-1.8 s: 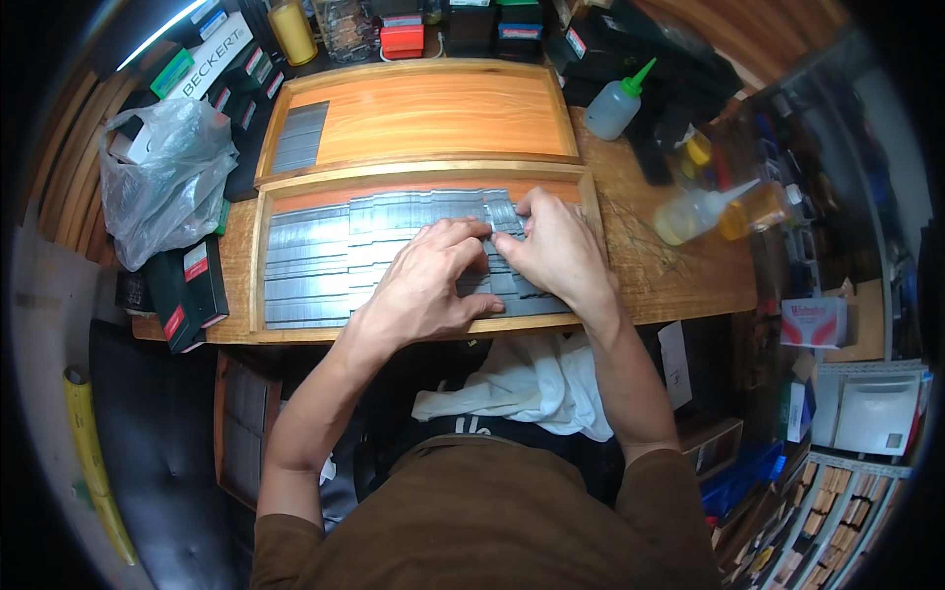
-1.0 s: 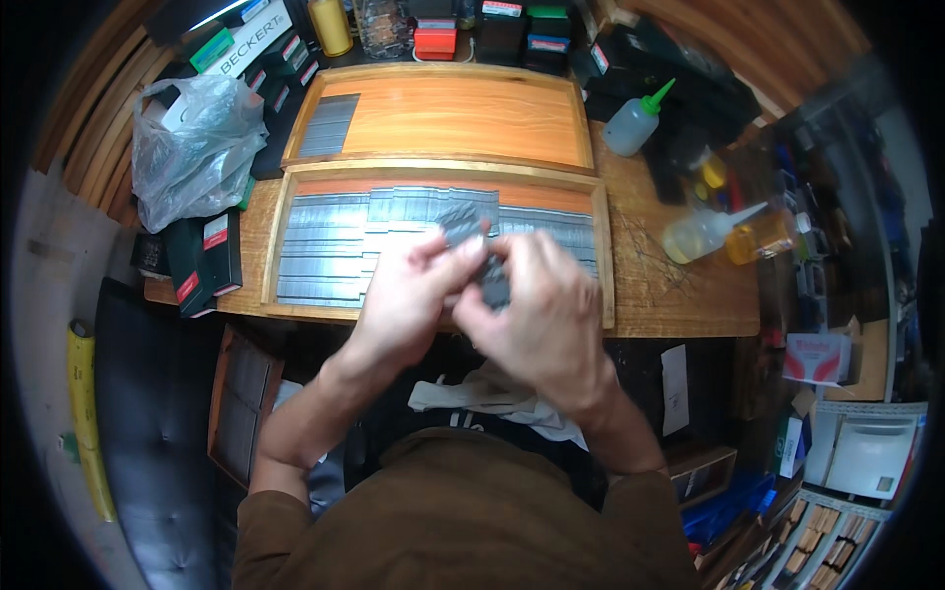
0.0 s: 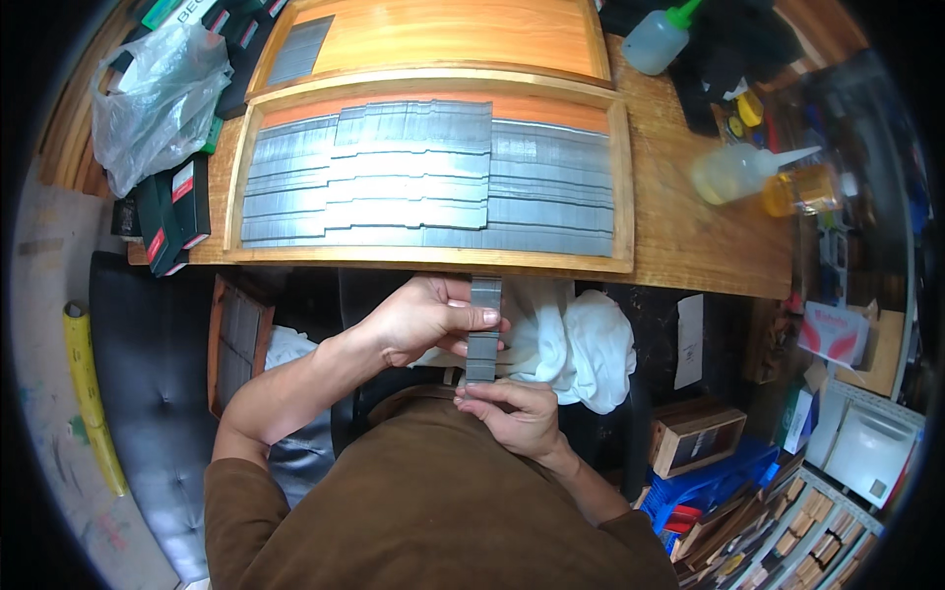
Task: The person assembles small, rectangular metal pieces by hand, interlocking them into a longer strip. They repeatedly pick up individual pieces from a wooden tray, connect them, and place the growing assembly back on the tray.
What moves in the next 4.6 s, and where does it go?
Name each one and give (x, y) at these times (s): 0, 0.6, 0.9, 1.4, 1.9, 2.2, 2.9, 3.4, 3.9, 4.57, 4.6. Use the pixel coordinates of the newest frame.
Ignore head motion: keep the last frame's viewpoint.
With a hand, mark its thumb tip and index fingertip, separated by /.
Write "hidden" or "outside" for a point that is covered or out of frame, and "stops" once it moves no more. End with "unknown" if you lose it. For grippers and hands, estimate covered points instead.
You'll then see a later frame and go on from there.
stack of thin metal needles: (483, 330) (476, 362) (474, 364) (476, 363) (477, 362) (479, 366) (487, 376) (487, 379) (488, 382) (476, 326) (475, 327)
left hand: (496, 309)/(499, 308) (487, 343)/(494, 304) (485, 347)/(494, 312) (487, 346)/(497, 315) (488, 344)/(498, 313) (490, 345)/(501, 314) (498, 356)/(510, 324) (499, 356)/(512, 331) (501, 358)/(511, 349) (486, 331)/(493, 308) (486, 337)/(493, 315)
right hand: (466, 402)/(466, 387) (663, 328)/(572, 291) (664, 326)/(582, 292) (664, 316)/(581, 284) (667, 315)/(581, 285) unknown

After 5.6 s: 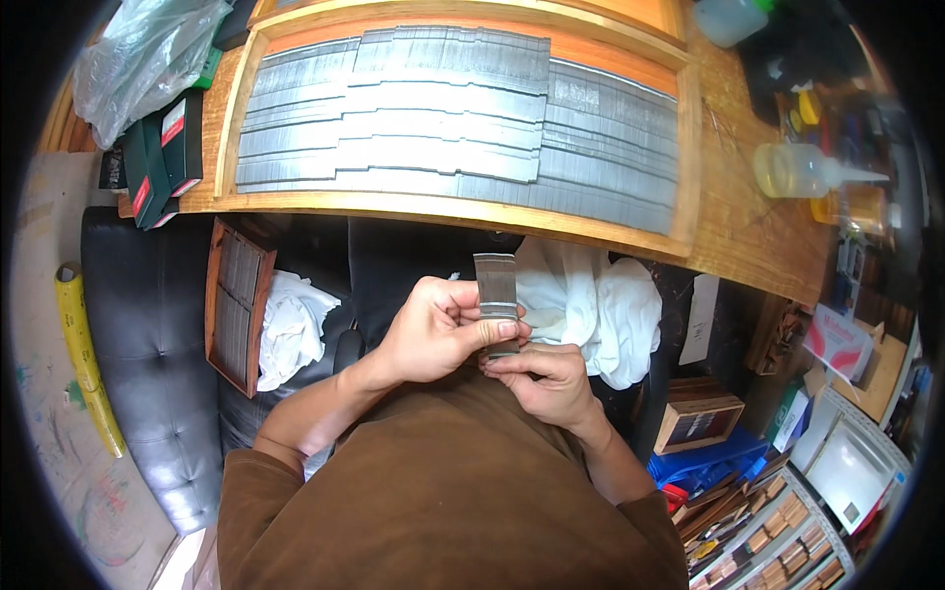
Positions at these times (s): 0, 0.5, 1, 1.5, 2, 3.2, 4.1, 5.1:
stack of thin metal needles: (498, 302) (493, 304) (494, 298) (508, 303) (508, 295) (490, 299) (508, 297) (494, 327)
left hand: (512, 328)/(521, 314) (506, 322)/(516, 311) (501, 313)/(521, 299) (518, 327)/(526, 312) (518, 317)/(526, 301) (513, 320)/(519, 308) (518, 316)/(524, 302) (505, 347)/(517, 333)
right hand: (500, 368)/(490, 365) (496, 381)/(491, 380) (498, 374)/(490, 372) (482, 385)/(479, 375) (481, 375)/(480, 364) (487, 377)/(482, 372) (481, 378)/(480, 367) (497, 291)/(491, 264)

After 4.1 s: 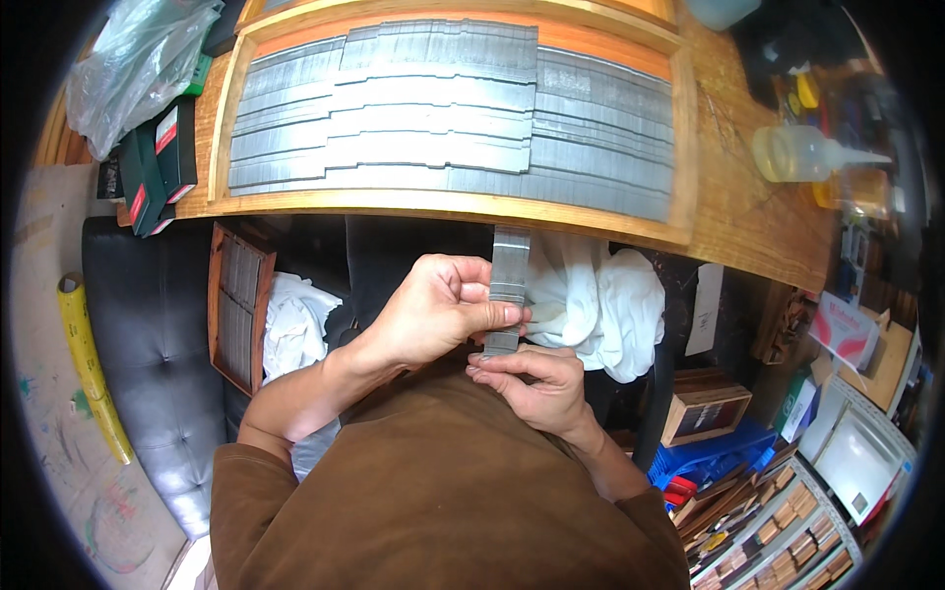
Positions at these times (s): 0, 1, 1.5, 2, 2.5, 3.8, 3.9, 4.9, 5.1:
stack of thin metal needles: (506, 291) (492, 321) (479, 293) (515, 273) (500, 322) (507, 287) (506, 288) (490, 300) (489, 300)
white wiping cloth: (596, 304) (596, 304) (599, 297) (596, 321) (593, 319) (618, 313) stops
left hand: (517, 310)/(522, 296) (503, 342)/(515, 326) (495, 305)/(497, 298) (506, 315)/(521, 311) (517, 339)/(520, 326) (520, 291)/(523, 285) (517, 284)/(524, 284) (507, 269)/(513, 269) (506, 267)/(514, 265)
right hand: (481, 374)/(479, 362) (493, 284)/(487, 258) (520, 298)/(529, 279) (512, 309)/(511, 302) (529, 268)/(527, 282) (494, 365)/(491, 348) (492, 374)/(489, 358) (501, 254)/(490, 252) (500, 245)/(487, 240)

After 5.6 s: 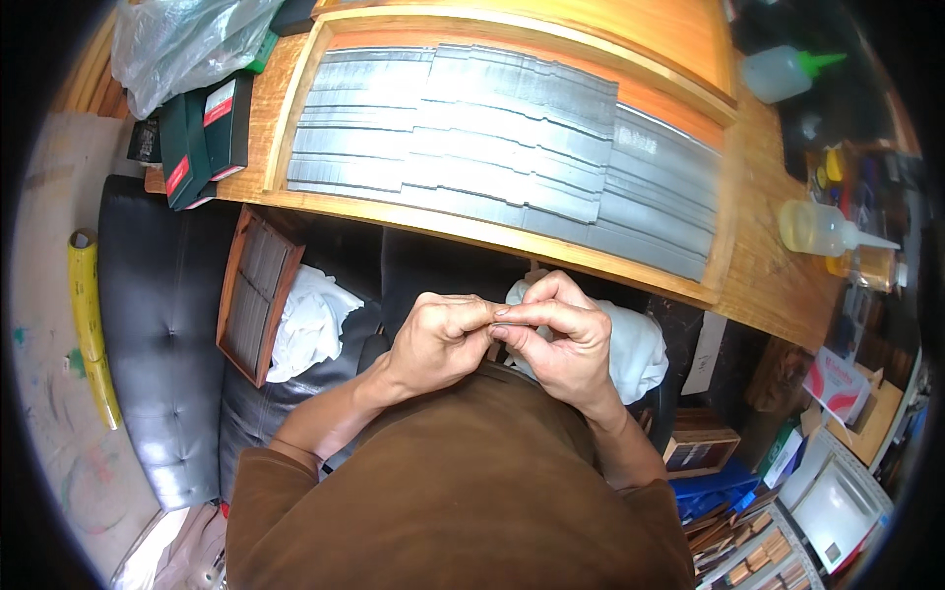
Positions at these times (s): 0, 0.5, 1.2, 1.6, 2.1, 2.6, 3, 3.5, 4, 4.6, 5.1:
stack of thin metal needles: (492, 324) (477, 319) (478, 326) (480, 327) (477, 322) (500, 331) (493, 289) (473, 325) (479, 325) stops
left hand: (495, 323)/(513, 316) (492, 319)/(497, 318) (491, 327)/(503, 320) (486, 334)/(496, 322) (485, 324)/(497, 310) (527, 298)/(533, 299) (505, 297)/(506, 296) (476, 325)/(491, 313) (487, 330)/(497, 310) stops
right hand: (495, 329)/(499, 312) (479, 322)/(482, 307) (482, 331)/(483, 314) (487, 337)/(482, 318) (483, 323)/(483, 308) (523, 277)/(512, 265) (499, 292)/(500, 272) (476, 329)/(479, 315) (485, 330)/(486, 317) (486, 332)/(488, 320) (486, 332)/(495, 322)

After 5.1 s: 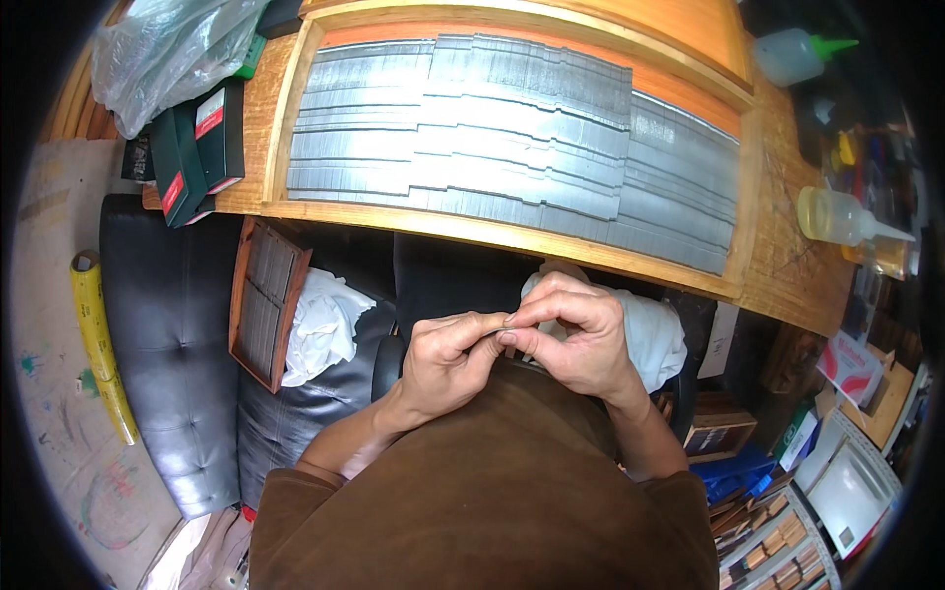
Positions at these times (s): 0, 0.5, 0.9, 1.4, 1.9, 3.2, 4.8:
stack of thin metal needles: (499, 329) (501, 330) (501, 330) (492, 327) (614, 353) (568, 340) (467, 329)
left hand: (506, 333)/(515, 317) (508, 334)/(516, 316) (513, 332)/(519, 315) (504, 326)/(512, 311) (616, 351)/(656, 335) (589, 305)/(595, 308) (480, 333)/(486, 313)
right hand: (505, 334)/(514, 324) (508, 335)/(520, 325) (514, 333)/(520, 324) (666, 333)/(674, 335) (703, 358)/(718, 358) (590, 285)/(573, 274) (476, 337)/(468, 324)

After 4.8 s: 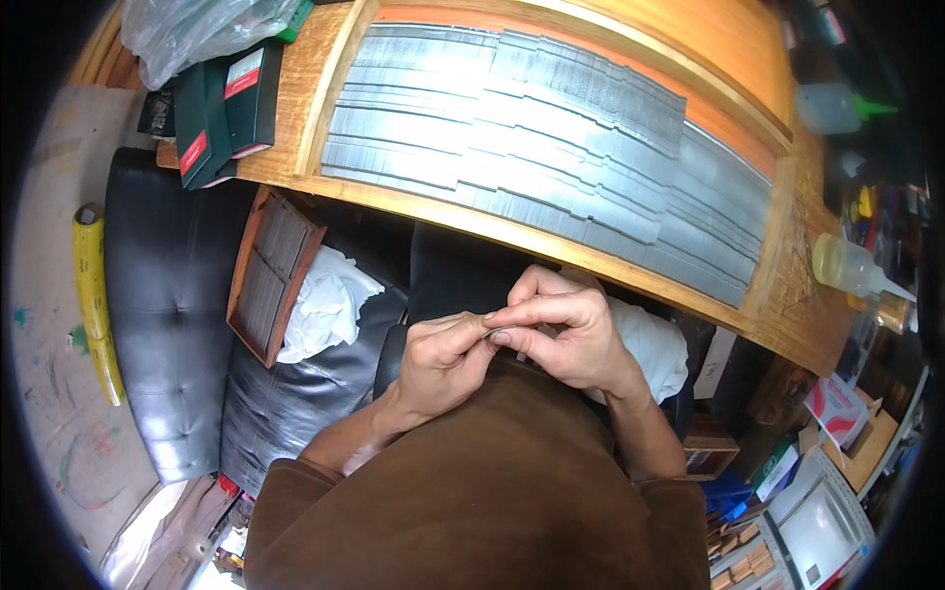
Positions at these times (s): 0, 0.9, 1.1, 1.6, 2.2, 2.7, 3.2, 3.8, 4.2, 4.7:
stack of thin metal needles: (489, 330) (498, 332) (508, 329) (508, 327) (515, 330) (513, 330) (507, 330) (516, 332) (532, 343) (538, 369)
left hand: (499, 335)/(508, 316) (504, 333)/(520, 321) (512, 334)/(529, 322) (514, 332)/(526, 325) (517, 335)/(533, 330) (515, 335)/(529, 331) (512, 334)/(523, 329) (517, 340)/(533, 330) (547, 362)/(548, 358) (533, 357)/(538, 348)
right hand: (497, 339)/(492, 326) (505, 342)/(505, 327) (513, 338)/(513, 324) (511, 334)/(512, 316) (517, 334)/(521, 320) (515, 335)/(520, 326) (509, 338)/(513, 320) (516, 341)/(520, 326) (534, 345)/(533, 337) (544, 339)/(541, 331)

